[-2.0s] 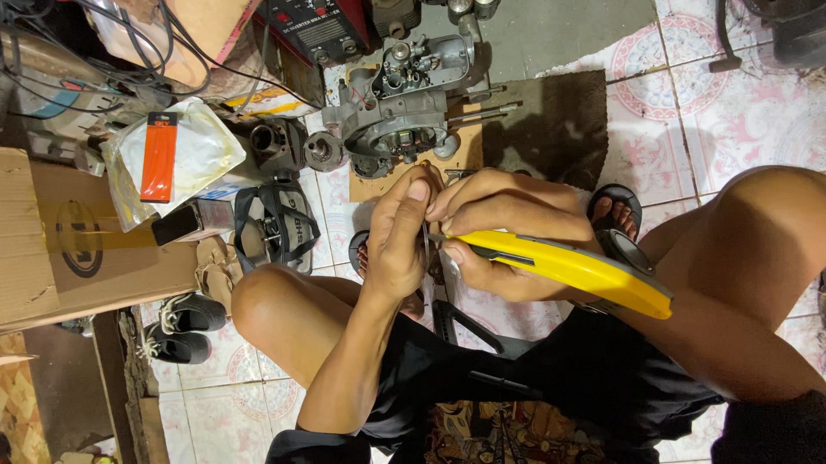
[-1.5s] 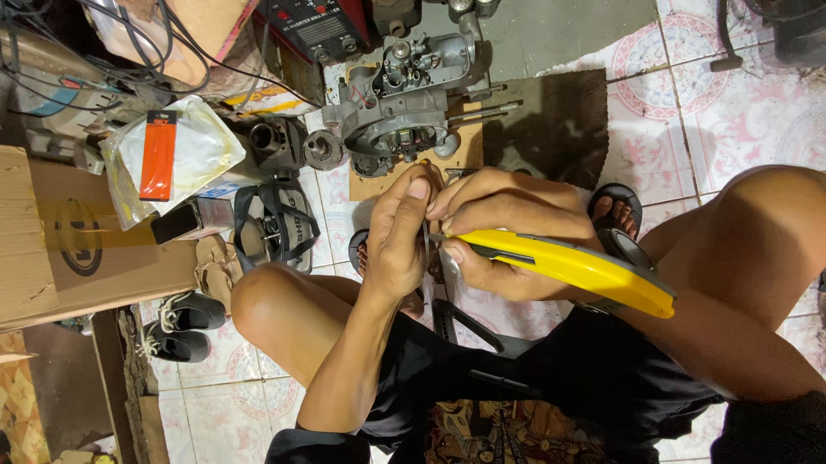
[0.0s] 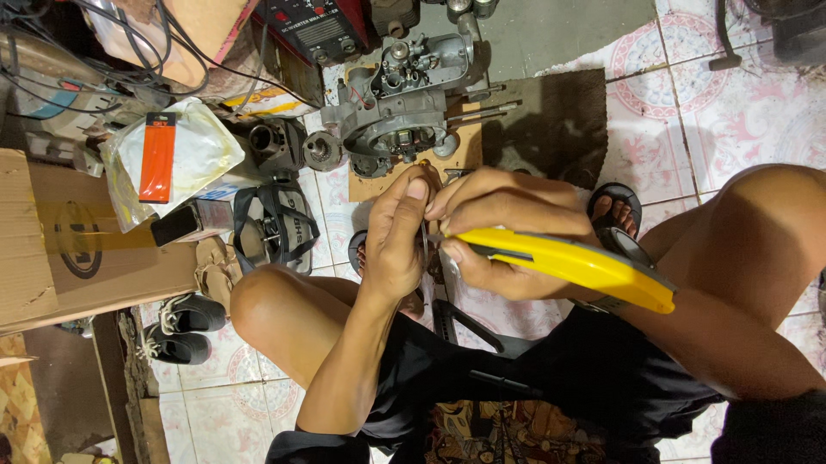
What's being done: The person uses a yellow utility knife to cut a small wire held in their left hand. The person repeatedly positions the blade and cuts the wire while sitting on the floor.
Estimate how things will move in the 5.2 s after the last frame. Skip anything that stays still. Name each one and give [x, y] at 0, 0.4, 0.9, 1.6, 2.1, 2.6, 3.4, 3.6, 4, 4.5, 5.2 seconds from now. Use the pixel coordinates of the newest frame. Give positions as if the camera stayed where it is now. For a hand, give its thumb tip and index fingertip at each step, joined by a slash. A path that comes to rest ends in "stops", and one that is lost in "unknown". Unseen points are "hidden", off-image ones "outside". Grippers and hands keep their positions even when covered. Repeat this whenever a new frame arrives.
yellow utility knife: [556, 259] [558, 259] [556, 264] [561, 251] [560, 253] [559, 257] [525, 214] [520, 221] [531, 235] [557, 211] [556, 222]
small thin wire: [425, 240] [425, 239] [424, 239] [426, 238] [425, 239] [425, 237] [427, 225] [430, 221] [419, 223] [423, 227] [426, 228]
left hand: [419, 185]/[416, 217] [420, 182]/[419, 215] [418, 180]/[423, 214] [419, 183]/[416, 216] [420, 183]/[417, 216] [419, 180]/[416, 214] [413, 170]/[421, 197] [414, 169]/[423, 195] [410, 165]/[424, 191] [412, 168]/[427, 192] [420, 172]/[427, 194]
right hand: [446, 244]/[442, 229] [446, 244]/[441, 233] [443, 247]/[442, 236] [444, 240]/[446, 226] [444, 245]/[443, 228] [444, 245]/[443, 234] [436, 245]/[437, 232] [436, 243]/[440, 237] [440, 236]/[437, 233] [444, 223]/[454, 200] [443, 230]/[452, 214]

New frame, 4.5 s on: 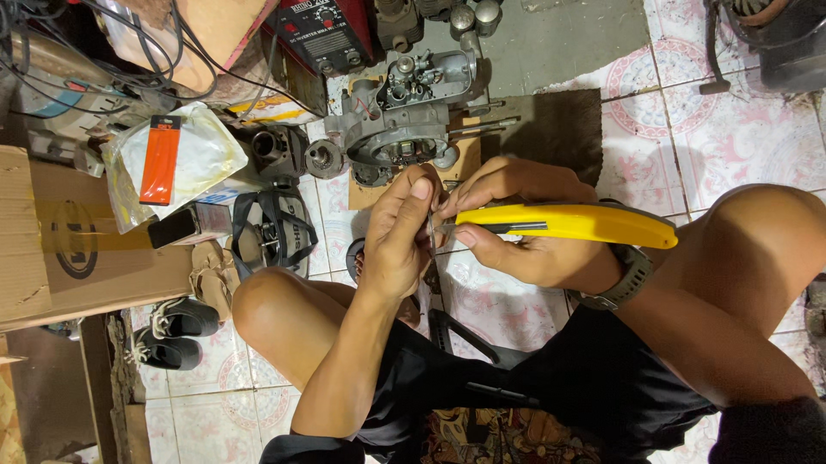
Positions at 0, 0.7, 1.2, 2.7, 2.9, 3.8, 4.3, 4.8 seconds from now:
yellow utility knife: [563, 222] [563, 232] [561, 239] stops
left hand: [422, 178]/[435, 202] [429, 182]/[436, 203] [429, 187]/[428, 213] [430, 186]/[432, 209] [430, 188]/[433, 212] [432, 187]/[423, 214] stops
right hand: [455, 230]/[465, 209] [454, 238]/[463, 222] stops

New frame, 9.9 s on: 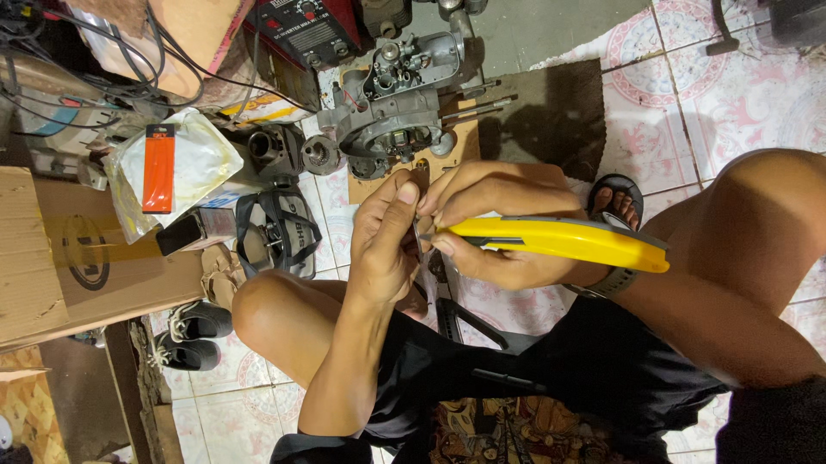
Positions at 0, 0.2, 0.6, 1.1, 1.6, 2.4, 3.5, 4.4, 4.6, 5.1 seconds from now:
yellow utility knife: [546, 237] [543, 235] [545, 232] [544, 232] [564, 222] [505, 238] [549, 197] [542, 205] [539, 209] [541, 214]
small thin wire: [418, 237] [418, 237] [420, 236] [418, 233] [411, 230] [412, 221] [408, 225] [416, 232] stops
left hand: [412, 190]/[410, 214] [413, 188]/[407, 215] [413, 186]/[410, 216] [413, 182]/[407, 211] [402, 183]/[406, 210] [385, 171]/[418, 181] [389, 171]/[412, 200] [404, 175]/[421, 196] [396, 174]/[415, 200] [398, 177]/[408, 198]
right hand: [433, 241]/[436, 224] [431, 236]/[436, 219] [432, 237]/[437, 217] [432, 234]/[433, 217] [444, 238]/[444, 222] [417, 241]/[417, 244] [443, 222]/[442, 190] [435, 225]/[436, 199] [431, 225]/[432, 202] [428, 225]/[432, 205]

